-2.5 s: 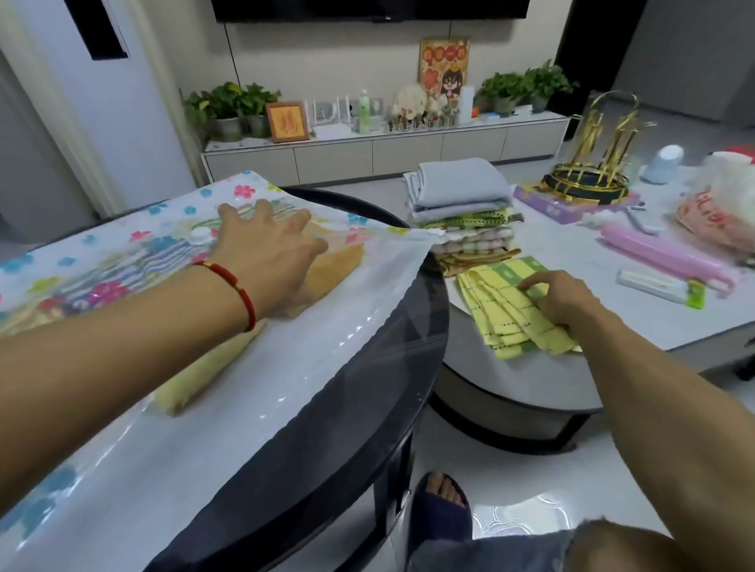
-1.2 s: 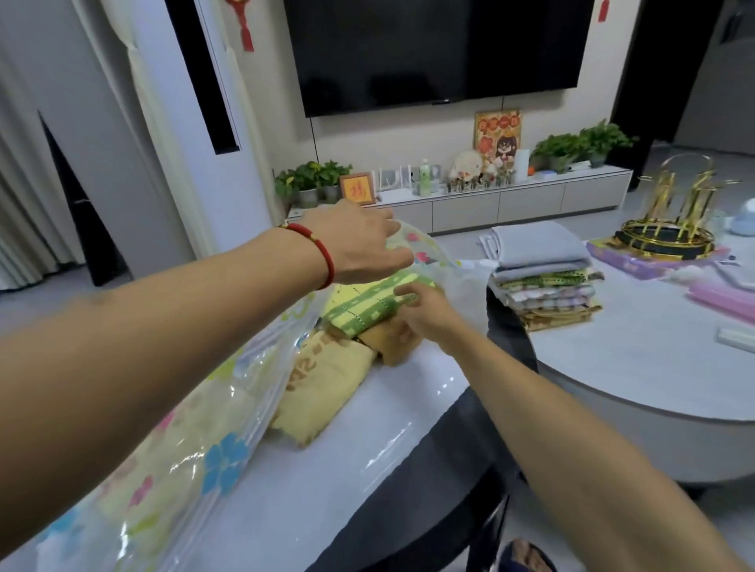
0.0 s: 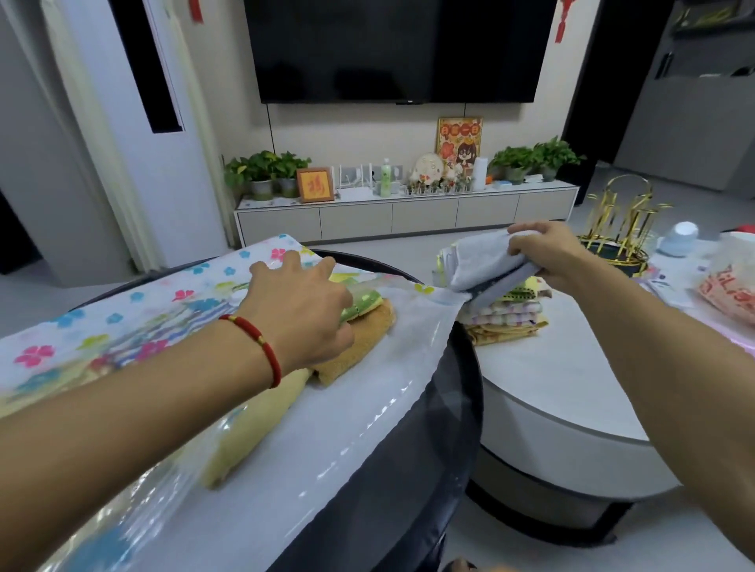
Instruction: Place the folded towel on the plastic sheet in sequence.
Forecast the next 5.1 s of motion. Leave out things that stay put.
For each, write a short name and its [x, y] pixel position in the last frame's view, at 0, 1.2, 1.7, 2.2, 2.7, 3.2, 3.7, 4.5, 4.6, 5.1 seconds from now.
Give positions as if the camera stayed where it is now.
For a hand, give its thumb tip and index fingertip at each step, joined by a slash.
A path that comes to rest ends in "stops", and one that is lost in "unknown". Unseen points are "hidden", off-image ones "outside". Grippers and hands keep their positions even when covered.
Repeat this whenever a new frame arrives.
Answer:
floral clear plastic bag: [224, 377] [138, 454] [131, 463] [188, 407] [224, 391] [121, 458] [118, 447] [136, 459] [130, 453] [211, 402]
grey towel: [486, 262] [200, 379] [231, 400] stops
green and yellow patterned towel: [519, 291] [519, 291] [519, 291] [478, 270] [481, 271] [515, 343] [208, 436] [238, 322] stops
white towel with red and blue stripes: [507, 308] [507, 308] [507, 308] [507, 308] [507, 308] [507, 308] [507, 308] [507, 308] [507, 308] [483, 276]
left hand: [349, 323]/[343, 307] [214, 296]/[188, 260] [268, 339]/[286, 262] [355, 315]/[356, 281] [350, 311]/[354, 280] [227, 389]/[245, 331] [175, 290]/[151, 244] [241, 328]/[224, 269] [273, 334]/[262, 278] [385, 324]/[377, 302]
right hand: [510, 249]/[505, 237] [215, 408]/[233, 367] [381, 371]/[367, 368] [508, 283]/[501, 278] [512, 270]/[508, 262] [533, 315]/[501, 283] [248, 383]/[220, 340] [342, 356]/[323, 349] [388, 352]/[373, 350] [513, 290]/[508, 277]

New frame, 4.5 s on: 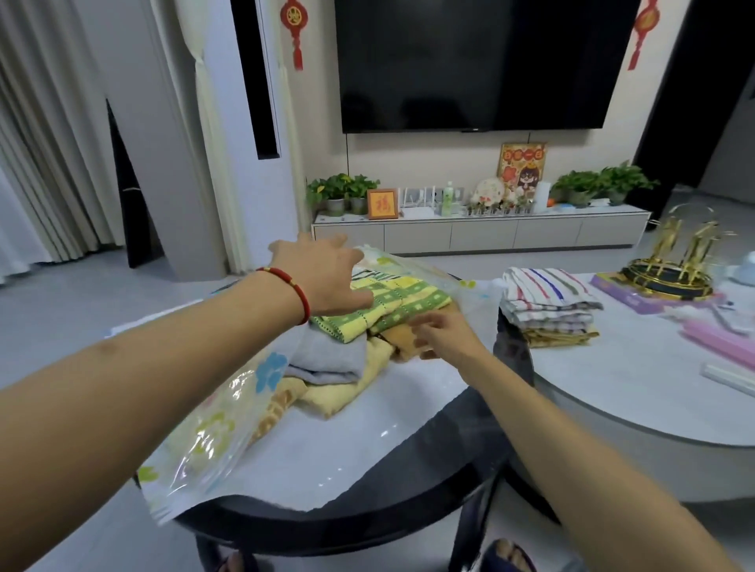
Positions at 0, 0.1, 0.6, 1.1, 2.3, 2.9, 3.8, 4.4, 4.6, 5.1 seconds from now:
floral clear plastic bag: [307, 372] [301, 369] [337, 352] [364, 337] [280, 365] [290, 364] [337, 341] [343, 341] [295, 362] [293, 372]
white towel with red and blue stripes: [549, 289] [549, 289] [541, 284] [537, 282] [295, 374] [253, 373] [264, 346] stops
white towel with pastel stripes: [554, 316] [554, 316] [554, 316] [554, 316] [554, 316] [554, 316] [537, 295] [548, 294] [565, 316] [366, 332]
left hand: [374, 296]/[358, 261] [390, 304]/[380, 269] [459, 311]/[452, 296] [468, 314]/[474, 287] [298, 285]/[277, 262] [312, 281]/[289, 276] [452, 333]/[446, 315] [445, 330]/[426, 319] [396, 348]/[388, 328] [324, 307]/[335, 242]
right hand: [424, 333]/[409, 327] [459, 334]/[448, 332] [567, 299]/[562, 289] [568, 291]/[558, 272] [320, 337]/[308, 321] [282, 376]/[281, 346] [554, 308]/[553, 299] [575, 290]/[562, 274] [590, 297]/[573, 283] [398, 308]/[378, 286]

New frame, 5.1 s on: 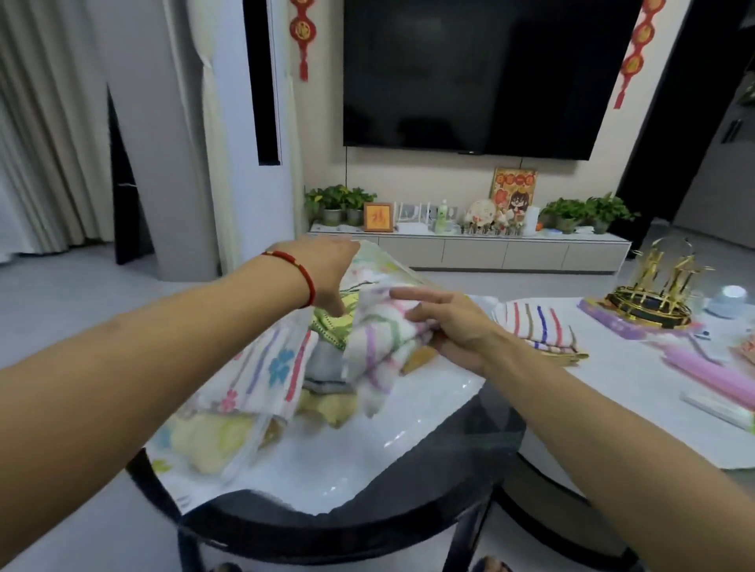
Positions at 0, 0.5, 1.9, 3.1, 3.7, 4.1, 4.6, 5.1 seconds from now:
floral clear plastic bag: [307, 377] [315, 372] [354, 347] [316, 353] [309, 362] [346, 347] [370, 340] [332, 357]
white towel with pastel stripes: [383, 342] [330, 327] hidden [340, 324] stops
white towel with red and blue stripes: [537, 326] [537, 326] [557, 332] [386, 290] [398, 299] stops
yellow towel with orange lettering: [564, 356] [564, 356] [564, 356] [564, 356] [564, 356] [543, 330] [531, 331] [563, 361]
left hand: [340, 316]/[352, 254] [343, 302]/[354, 255] [437, 341]/[433, 320] [346, 295]/[367, 242] [396, 322]/[413, 281] [456, 331]/[455, 310] [451, 332]/[453, 308] [415, 354]/[418, 331]
right hand: [410, 321]/[392, 299] [367, 349]/[361, 328] [576, 318]/[566, 311] [392, 314]/[401, 287] [494, 351]/[479, 345] [553, 356]/[552, 356] [552, 346]/[550, 337] [590, 374]/[576, 364]

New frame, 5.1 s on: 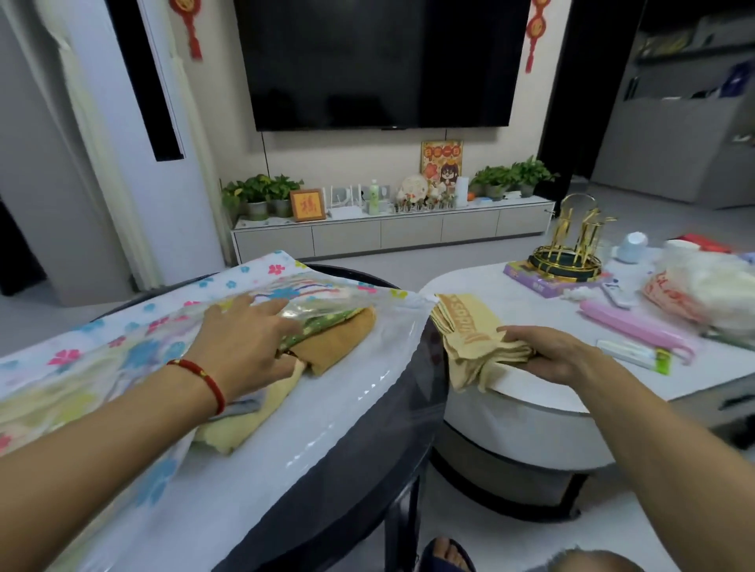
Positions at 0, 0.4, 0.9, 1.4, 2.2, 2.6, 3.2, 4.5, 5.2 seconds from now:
floral clear plastic bag: [195, 383] [134, 436] [137, 410] [152, 403] [160, 413] [170, 412] [235, 362] [162, 405] [172, 392]
yellow towel with orange lettering: [474, 336] [381, 386] [190, 345] [131, 404] [128, 454] [71, 403] stops
yellow towel with orange lettering: [445, 323] [445, 323] [445, 323] [445, 323] [445, 323] [445, 323] [462, 317] [216, 331] [197, 349]
left hand: [300, 361]/[308, 331] [194, 378]/[199, 327] [178, 277]/[167, 250] [190, 294]/[185, 263] [182, 333]/[183, 283] [251, 344]/[243, 307] [356, 320]/[347, 312] [180, 325]/[202, 243] [209, 416]/[269, 328]
right hand: [503, 344]/[490, 335] [415, 364]/[385, 338] [167, 362]/[164, 333] [109, 432]/[88, 392] [139, 417]/[142, 353] [325, 378]/[312, 369] [468, 322]/[481, 319] [240, 316]/[238, 303] [206, 450]/[214, 409]

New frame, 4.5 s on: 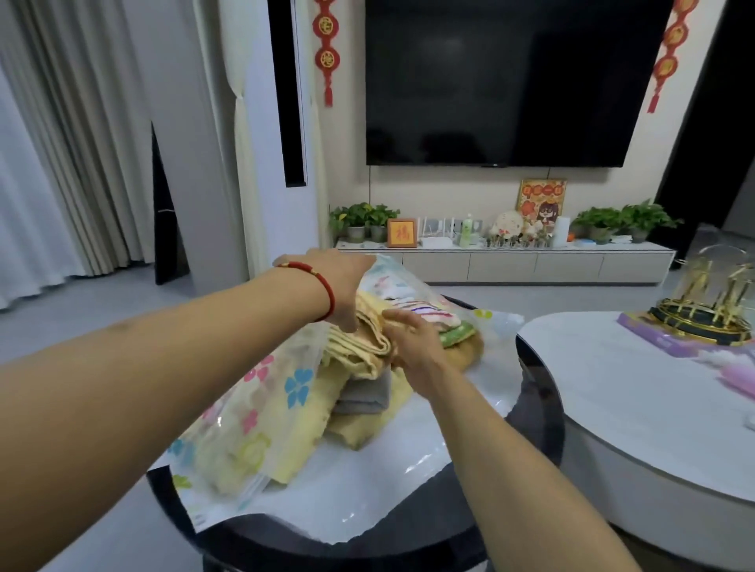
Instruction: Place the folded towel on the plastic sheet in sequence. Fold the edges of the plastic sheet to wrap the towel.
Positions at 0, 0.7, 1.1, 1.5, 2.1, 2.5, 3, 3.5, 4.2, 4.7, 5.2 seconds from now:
floral clear plastic bag: [330, 389] [325, 381] [327, 381] [331, 380] [349, 387] [348, 387] [338, 389] [364, 386] [371, 391] [360, 389] [344, 391]
yellow towel with orange lettering: [360, 336] [336, 350] stops
left hand: [353, 325]/[371, 261] [362, 407]/[416, 340] [323, 413]/[391, 358] [332, 441]/[380, 369] [341, 462]/[363, 409] [339, 467]/[367, 426] [490, 481]/[480, 429] [594, 462]/[591, 442] [551, 467]/[550, 459] [516, 467]/[512, 451] [463, 468]/[468, 449]
right hand: [382, 326]/[380, 315] [339, 438]/[343, 404] [380, 411]/[371, 382] [354, 419]/[345, 386] [401, 488]/[405, 465] [434, 477]/[425, 436] [584, 422]/[586, 423] [584, 446]/[588, 448] [579, 433]/[580, 447] [586, 441]/[586, 458] [510, 472]/[477, 433]

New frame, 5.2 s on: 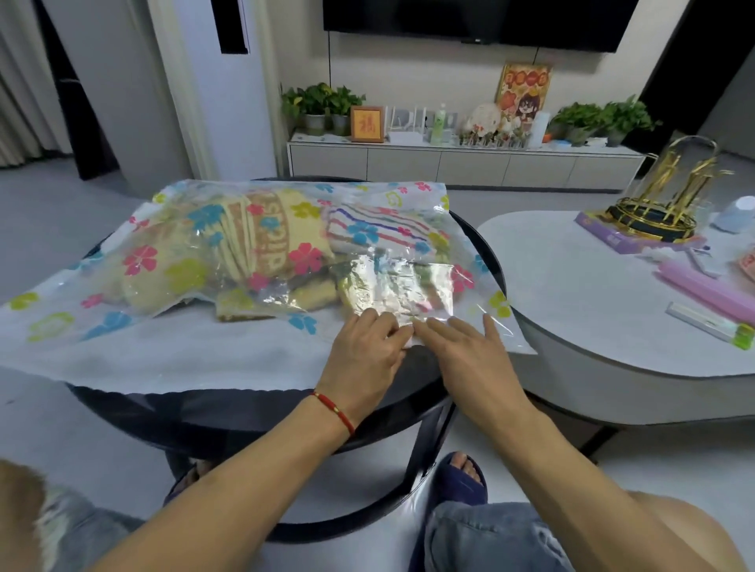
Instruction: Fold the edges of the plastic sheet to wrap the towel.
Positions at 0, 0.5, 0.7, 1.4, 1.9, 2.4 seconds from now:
floral clear plastic bag: [271, 277] [275, 269] [262, 272] [256, 273] [258, 278] [259, 279]
left hand: [398, 350]/[404, 333] [266, 350]/[273, 336] [269, 355]/[273, 339] [165, 371]/[165, 356] [29, 371]/[32, 353] outside
right hand: [444, 353]/[415, 319] [464, 359]/[445, 330] [323, 356]/[314, 324] [209, 377]/[198, 341] [224, 383]/[193, 361] [222, 387]/[192, 364]

